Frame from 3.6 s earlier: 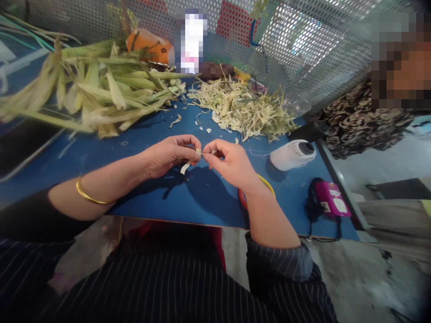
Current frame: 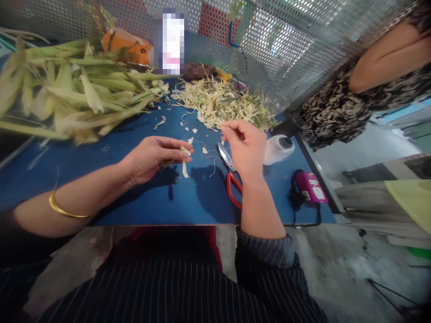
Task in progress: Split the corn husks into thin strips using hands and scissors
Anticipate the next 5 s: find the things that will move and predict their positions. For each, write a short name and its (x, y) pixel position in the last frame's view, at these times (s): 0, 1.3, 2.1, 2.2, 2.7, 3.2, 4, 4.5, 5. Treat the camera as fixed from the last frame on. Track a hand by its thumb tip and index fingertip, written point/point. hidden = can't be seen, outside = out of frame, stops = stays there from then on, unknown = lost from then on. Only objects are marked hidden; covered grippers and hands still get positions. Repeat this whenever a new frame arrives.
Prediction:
small folded corn husk piece: (185, 154) (171, 135) (181, 146) (182, 148) (181, 153) (182, 157) (189, 164) (188, 162) (181, 147)
length of thin white thread: (214, 161) (208, 163) (208, 168) (209, 169) (211, 169) (209, 172) (205, 178) (200, 177) (197, 175)
left hand: (191, 157)/(191, 150) (175, 137)/(177, 127) (183, 147)/(186, 138) (184, 149)/(187, 141) (188, 155)/(189, 147) (189, 162)/(186, 155) (192, 168)/(191, 156) (191, 168)/(196, 156) (185, 152)/(186, 145)
right hand: (223, 131)/(218, 132) (190, 132)/(192, 134) (195, 140)/(193, 146) (193, 141)/(193, 146) (197, 149)/(196, 151) (191, 149)/(191, 153) (190, 150)/(197, 157) (192, 149)/(199, 156) (186, 148)/(190, 155)

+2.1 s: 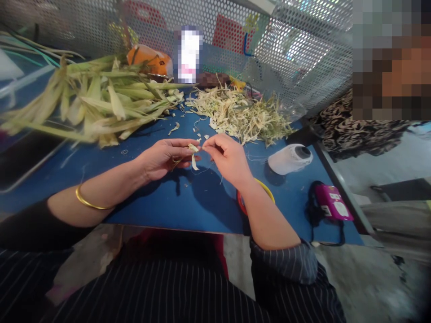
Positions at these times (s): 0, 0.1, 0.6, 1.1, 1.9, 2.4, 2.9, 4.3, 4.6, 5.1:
small folded corn husk piece: (193, 152) (194, 154) (193, 158) (194, 162) (201, 170) (200, 168) (194, 153) (200, 168) (193, 150) (188, 144)
length of thin white thread: (220, 175) (220, 176) (222, 176) (220, 179) (217, 185) (212, 184) (208, 181) hidden hidden (193, 158)
left hand: (195, 153)/(199, 145) (196, 155)/(199, 147) (200, 161)/(201, 153) (201, 168)/(198, 161) (204, 175)/(203, 162) (203, 174)/(208, 162) (198, 158)/(198, 151) (202, 171)/(205, 165) (198, 154)/(196, 148) (193, 148)/(190, 141)
right hand: (208, 146)/(205, 152) (206, 148)/(205, 153) (209, 155)/(207, 157) (203, 155)/(202, 159) (203, 156)/(209, 163) (204, 155)/(211, 162) (198, 154)/(202, 161) (200, 158)/(201, 162) (201, 153)/(203, 161) (198, 163)/(198, 168)

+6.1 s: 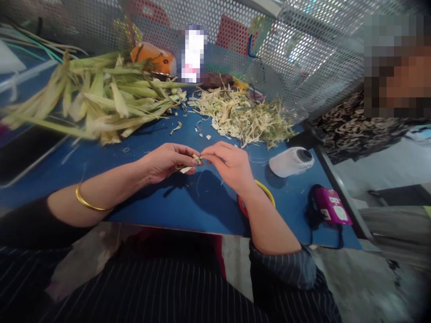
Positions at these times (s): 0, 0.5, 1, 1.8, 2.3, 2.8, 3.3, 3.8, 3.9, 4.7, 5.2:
small folded corn husk piece: (195, 160) (194, 164) (194, 156) (196, 168) (200, 160) (190, 169) (200, 170) (195, 152) (193, 149) (197, 168) (201, 171)
length of thin white thread: (199, 179) (200, 179) (206, 182) (205, 180) (209, 183) (206, 185) (203, 186) (203, 181) hidden hidden hidden
left hand: (201, 163)/(201, 158) (205, 160)/(203, 159) (200, 153)/(199, 154) (202, 170)/(200, 166) (202, 161)/(203, 160) (203, 164)/(200, 163) (202, 174)/(204, 167) (199, 153)/(198, 151) (197, 151)/(196, 149) (199, 170)/(204, 167) (203, 171)/(202, 163)
right hand: (207, 155)/(201, 157) (209, 153)/(205, 158) (200, 158)/(202, 163) (204, 157)/(204, 162) (202, 157)/(205, 164) (204, 161)/(196, 161) (203, 160)/(205, 165) (202, 157)/(204, 163) (203, 158)/(201, 163) (205, 158)/(201, 162) (203, 155)/(206, 159)

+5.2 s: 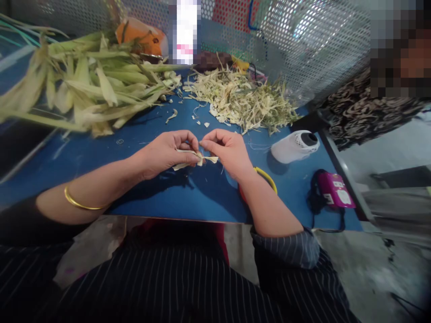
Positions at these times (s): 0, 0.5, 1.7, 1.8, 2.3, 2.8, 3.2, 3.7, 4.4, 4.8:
small folded corn husk piece: (199, 160) (195, 145) (196, 140) (193, 136) (200, 160) (191, 134) (199, 161) (191, 138) (197, 160) (191, 143)
left hand: (201, 160)/(200, 152) (198, 145)/(201, 142) (196, 141)/(198, 138) (192, 136)/(194, 134) (202, 160)/(199, 155) (192, 136)/(186, 133) (199, 159)/(197, 156) (192, 141)/(188, 138) (198, 157)/(194, 153) (193, 145)/(189, 142)
right hand: (200, 143)/(204, 147) (198, 148)/(201, 153) (200, 145)/(204, 150) (201, 144)/(202, 150) (204, 141)/(203, 147) (200, 144)/(201, 150) (203, 142)/(202, 148) (200, 144)/(199, 150) (203, 144)/(201, 150) (198, 147)/(196, 152)

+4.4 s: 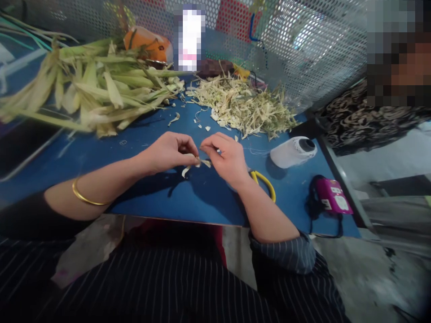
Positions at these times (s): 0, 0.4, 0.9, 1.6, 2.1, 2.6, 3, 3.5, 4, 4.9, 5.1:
small folded corn husk piece: (198, 162) (192, 146) (194, 139) (194, 141) (197, 145) (194, 145) (192, 144) (186, 142) (192, 147) (199, 161) (198, 145)
left hand: (198, 159)/(195, 155) (194, 147)/(190, 145) (195, 141)/(189, 139) (194, 143)/(189, 141) (200, 147)/(196, 141) (200, 145)/(198, 145) (198, 143)/(196, 143) (190, 137)/(195, 136) (200, 144)/(196, 145) (205, 162)/(197, 151) (199, 146)/(198, 144)

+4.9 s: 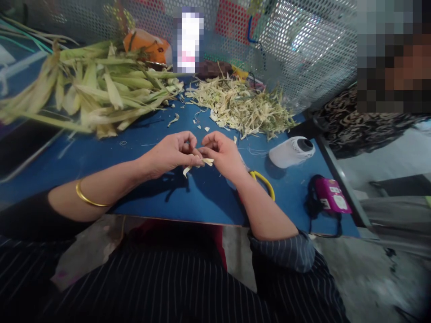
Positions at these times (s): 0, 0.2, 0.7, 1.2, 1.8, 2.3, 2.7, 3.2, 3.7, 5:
small folded corn husk piece: (199, 161) (197, 146) (193, 154) (198, 160) (189, 151) (198, 162) (192, 141) (198, 146) (199, 151) (198, 151)
left hand: (205, 162)/(196, 151) (199, 147)/(198, 144) (196, 156)/(197, 154) (202, 161)/(203, 147) (196, 151)/(198, 146) (199, 162)/(196, 147) (190, 143)/(183, 132) (197, 147)/(187, 133) (199, 151)/(191, 136) (199, 151)/(198, 143)
right hand: (200, 150)/(204, 146) (199, 150)/(203, 153) (200, 148)/(195, 151) (199, 149)/(205, 149) (200, 148)/(195, 151) (202, 149)/(202, 151) (196, 152)/(197, 155) (200, 148)/(202, 153) (200, 151)/(200, 154) (204, 147)/(198, 150)

